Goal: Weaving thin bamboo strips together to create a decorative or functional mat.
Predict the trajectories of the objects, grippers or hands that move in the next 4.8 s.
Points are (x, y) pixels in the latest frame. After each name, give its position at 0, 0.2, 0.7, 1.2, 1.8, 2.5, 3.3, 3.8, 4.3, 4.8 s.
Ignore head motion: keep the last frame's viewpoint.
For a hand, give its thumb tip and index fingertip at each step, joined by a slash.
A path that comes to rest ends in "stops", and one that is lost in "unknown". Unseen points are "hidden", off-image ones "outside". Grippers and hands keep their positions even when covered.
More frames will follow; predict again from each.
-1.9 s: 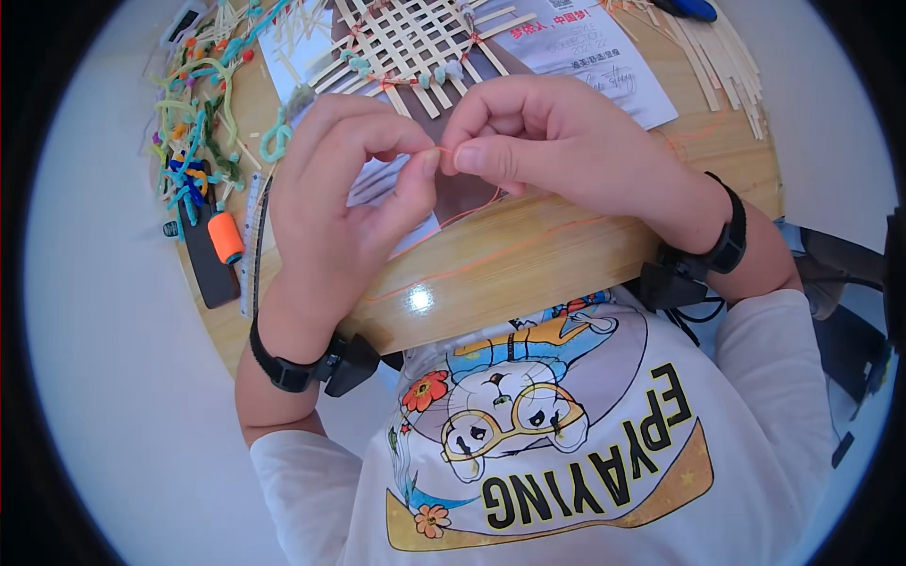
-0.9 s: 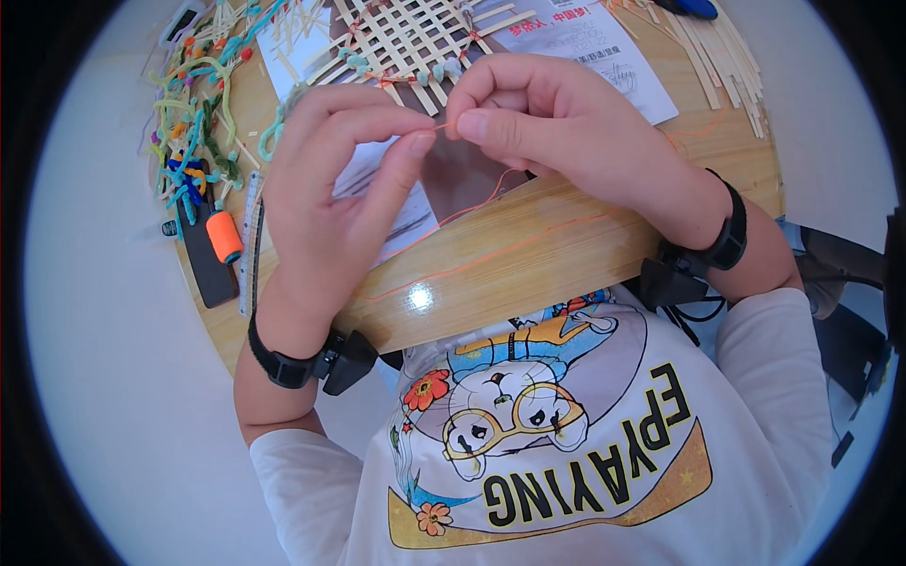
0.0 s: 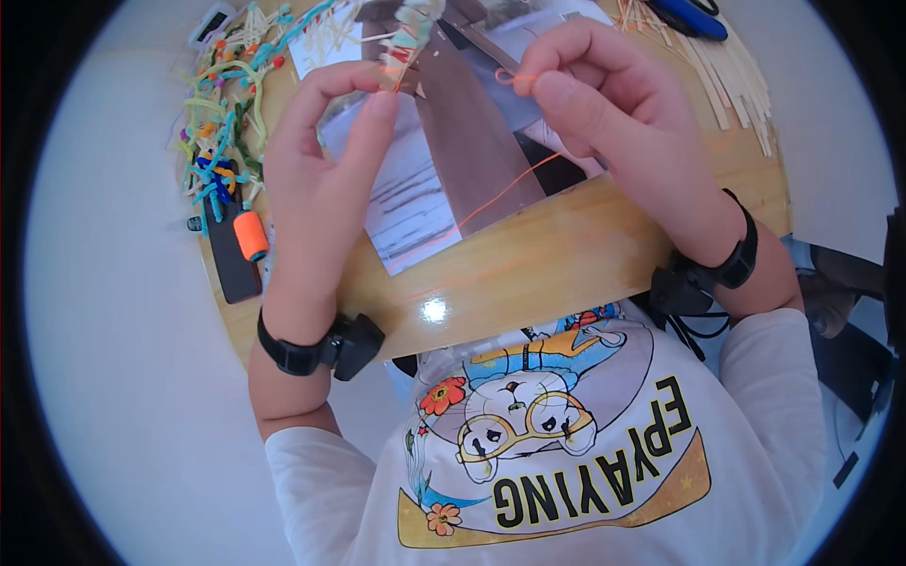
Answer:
woven bamboo strip mat: (411, 28) (413, 39) (414, 39) (417, 55) (412, 26) (385, 26) (388, 68) (431, 46) (419, 50) (384, 32)
length of orange thread: (495, 198) (481, 208) (465, 204) (468, 205) (545, 297) (497, 282) (684, 175) (693, 172) (504, 253) (529, 221)
thin bamboo sliver: hidden (452, 160) (443, 204) (443, 204) (443, 204) (443, 204) (489, 175) (502, 84) stops
left hand: (386, 99)/(381, 81) (341, 91)/(358, 66) (371, 120)/(375, 74) (389, 123)/(386, 84) (373, 131)/(373, 97) (369, 116)/(364, 91) (476, 173)/(450, 149) (466, 40)/(439, 21) (421, 108)/(414, 98) (380, 107)/(370, 98)
right hand: (537, 88)/(512, 82) (515, 94)/(497, 92) (454, 97)/(446, 85) (464, 106)/(462, 91) (623, 534)/(585, 549) (606, 447)/(564, 407) (478, 381)/(476, 373) (476, 368)/(475, 357) (510, 182)/(513, 182) (524, 54)/(532, 58)

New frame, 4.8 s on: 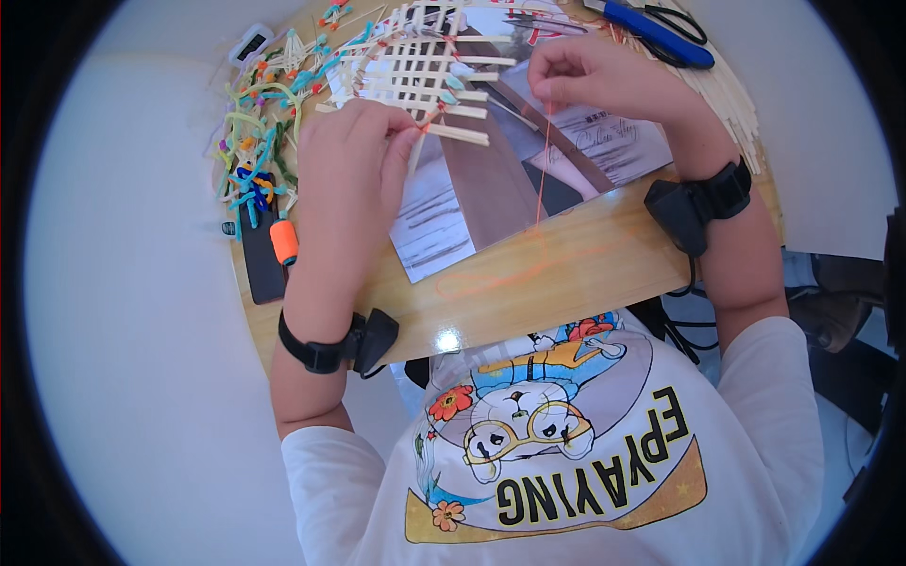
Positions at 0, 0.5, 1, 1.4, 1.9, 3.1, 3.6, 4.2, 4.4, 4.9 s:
woven bamboo strip mat: (415, 72) (419, 86) (442, 101) (428, 93) (441, 100) (438, 97) (446, 104) (443, 99) (410, 97) (397, 104)
length of orange thread: (535, 241) (509, 255) (498, 252) (498, 253) (496, 250) (492, 249) (493, 250) (495, 251) (489, 255) (484, 259)
left hand: (409, 136)/(401, 128) (399, 135)/(400, 131) (419, 155)/(419, 138) (419, 155)/(413, 136) (424, 159)/(421, 133) (425, 155)/(415, 144) (436, 164)/(425, 151) (452, 171)/(440, 160) (443, 170)/(440, 159) (431, 167)/(433, 160)
right hand: (531, 92)/(538, 96) (495, 87)/(488, 84) (509, 104)/(493, 88) (497, 106)/(478, 103) (483, 114)/(469, 109) (487, 105)/(480, 108) (478, 139)/(490, 132) (473, 144)/(475, 134) (468, 143)/(458, 131) (450, 146)/(455, 143)

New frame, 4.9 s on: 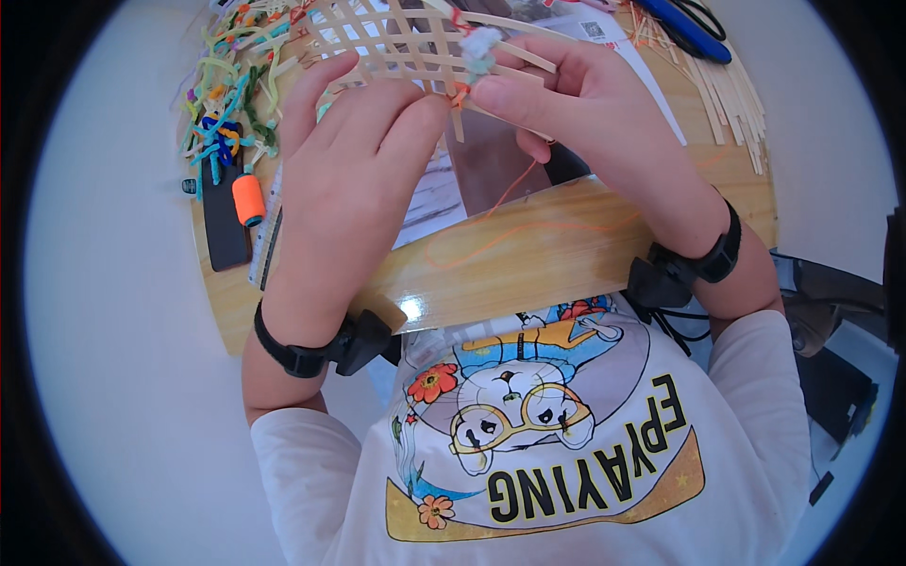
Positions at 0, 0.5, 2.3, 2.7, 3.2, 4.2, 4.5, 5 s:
woven bamboo strip mat: (396, 42) (404, 48) (439, 87) stops
right hand: (460, 90)/(459, 92) (470, 100)/(465, 105) (531, 151)/(534, 148) (536, 157)/(538, 148) (534, 154)/(535, 147) (522, 79)/(522, 71) (506, 74)/(493, 69) (473, 94)/(461, 91)

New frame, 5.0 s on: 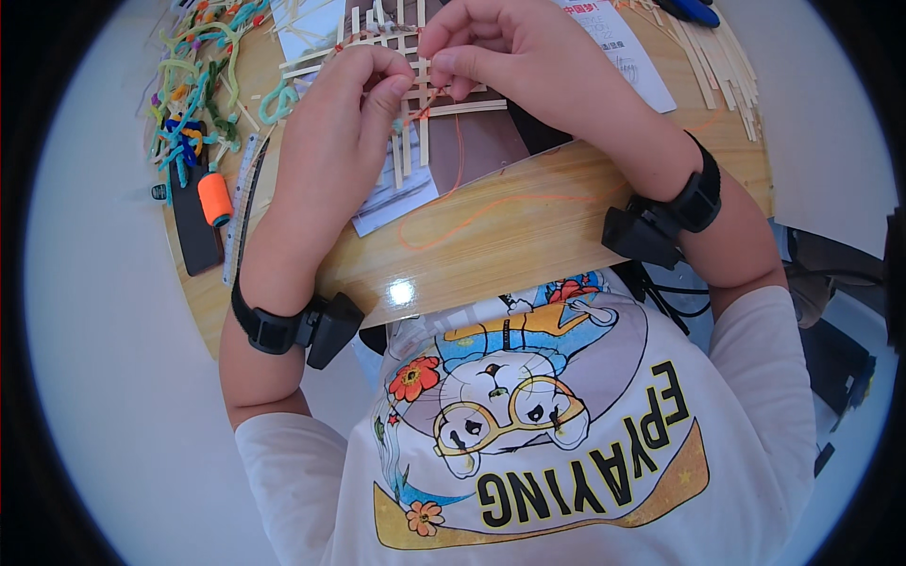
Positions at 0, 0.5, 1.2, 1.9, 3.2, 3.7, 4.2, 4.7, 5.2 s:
woven bamboo strip mat: (396, 59) (396, 59) (402, 95) (401, 98) (450, 63) stops
length of orange thread: (453, 194) (451, 192) (454, 197) (481, 208) (233, 178) (241, 215) (251, 199) (275, 184) (281, 181)
left hand: (404, 84)/(397, 81) (414, 79)/(408, 68) (426, 103)/(430, 77) (365, 44)/(397, 39) unknown
right hand: (437, 63)/(424, 61) (424, 89)/(417, 75) (438, 99)/(429, 97) (452, 90)/(440, 92) (492, 87)/(485, 92) (495, 80)/(485, 87) (492, 64)/(487, 55) (502, 73)/(492, 58) (501, 62)/(488, 56)

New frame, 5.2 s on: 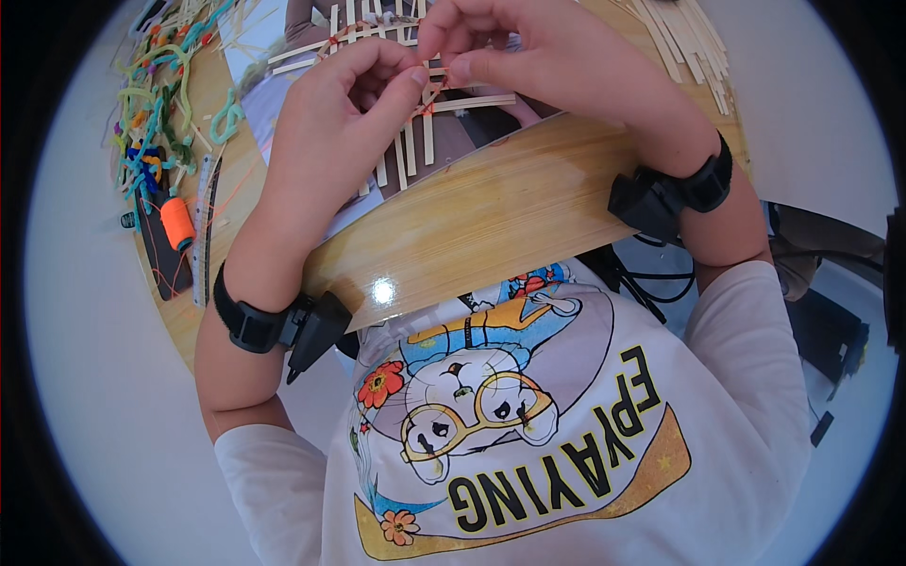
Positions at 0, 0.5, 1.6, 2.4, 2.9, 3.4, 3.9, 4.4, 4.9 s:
woven bamboo strip mat: (385, 61) (385, 61) (385, 61) (385, 61) (385, 61) (385, 61) (353, 55) stops
length of orange thread: (226, 205) (231, 199) (232, 202) (210, 209) (221, 186) stops
left hand: (423, 77)/(417, 74) (412, 76)/(412, 72) (396, 117)/(390, 115) (400, 98)/(397, 95) (409, 101)/(404, 100) (402, 94)/(399, 92) (395, 92)/(393, 93) (394, 87)/(388, 92) (398, 94)/(395, 96)
right hand: (435, 55)/(421, 50) (469, 55)/(448, 54) (463, 76)/(438, 74) (426, 79)/(423, 53) (432, 90)/(432, 84) (434, 89)/(436, 70) (419, 86)/(415, 74) (434, 81)/(405, 74) (422, 68)/(418, 56)

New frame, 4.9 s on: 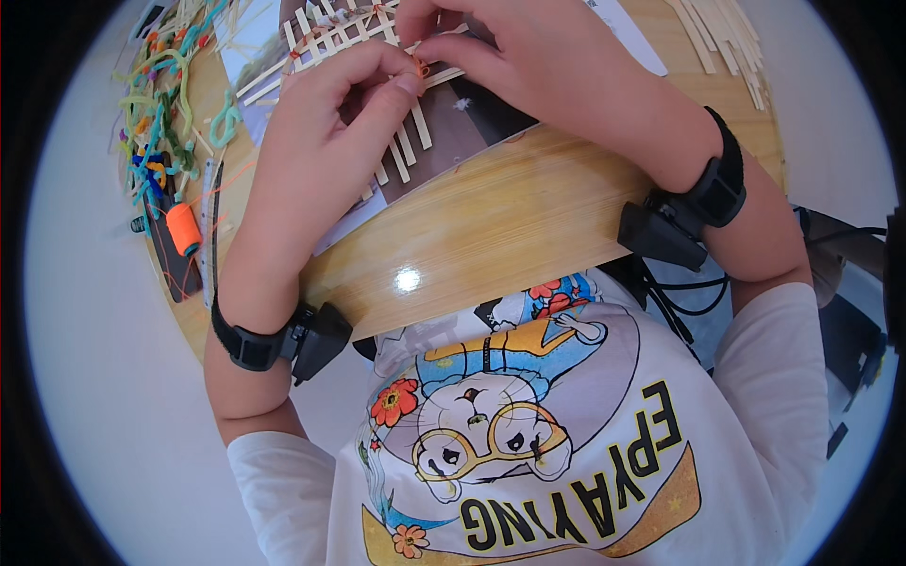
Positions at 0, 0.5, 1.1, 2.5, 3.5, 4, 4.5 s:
left hand: (409, 81)/(409, 82) (408, 76)/(410, 81) (365, 63)/(361, 67) (433, 83)/(420, 35) (413, 61)/(403, 47) (388, 54)/(386, 38) (385, 64)/(385, 42)
right hand: (433, 51)/(427, 38) (440, 87)/(449, 63) (448, 56)/(460, 49) (445, 54)/(457, 41) (422, 18)/(398, 10) (421, 59)/(411, 74) (416, 55)/(398, 71)

